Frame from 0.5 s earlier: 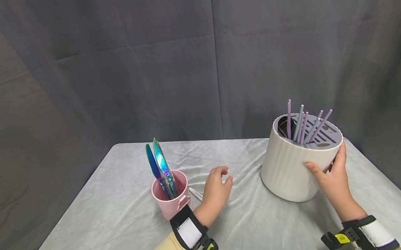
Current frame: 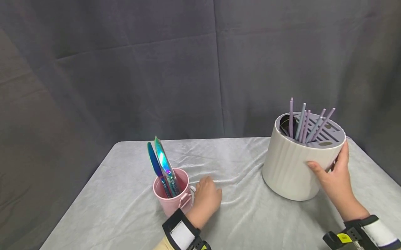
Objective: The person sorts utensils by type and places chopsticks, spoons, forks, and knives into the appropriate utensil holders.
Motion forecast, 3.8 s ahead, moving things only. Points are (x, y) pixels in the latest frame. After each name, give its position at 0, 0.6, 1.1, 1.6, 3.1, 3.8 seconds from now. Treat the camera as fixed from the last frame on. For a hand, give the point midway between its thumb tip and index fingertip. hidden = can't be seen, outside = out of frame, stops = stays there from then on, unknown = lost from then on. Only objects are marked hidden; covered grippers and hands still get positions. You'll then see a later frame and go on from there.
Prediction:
white-handled metal spoon: (193, 189) (193, 188) (192, 187) (196, 182) (207, 176) hidden
left hand: (216, 181) (209, 187) (206, 188) (208, 188) (207, 178) unknown

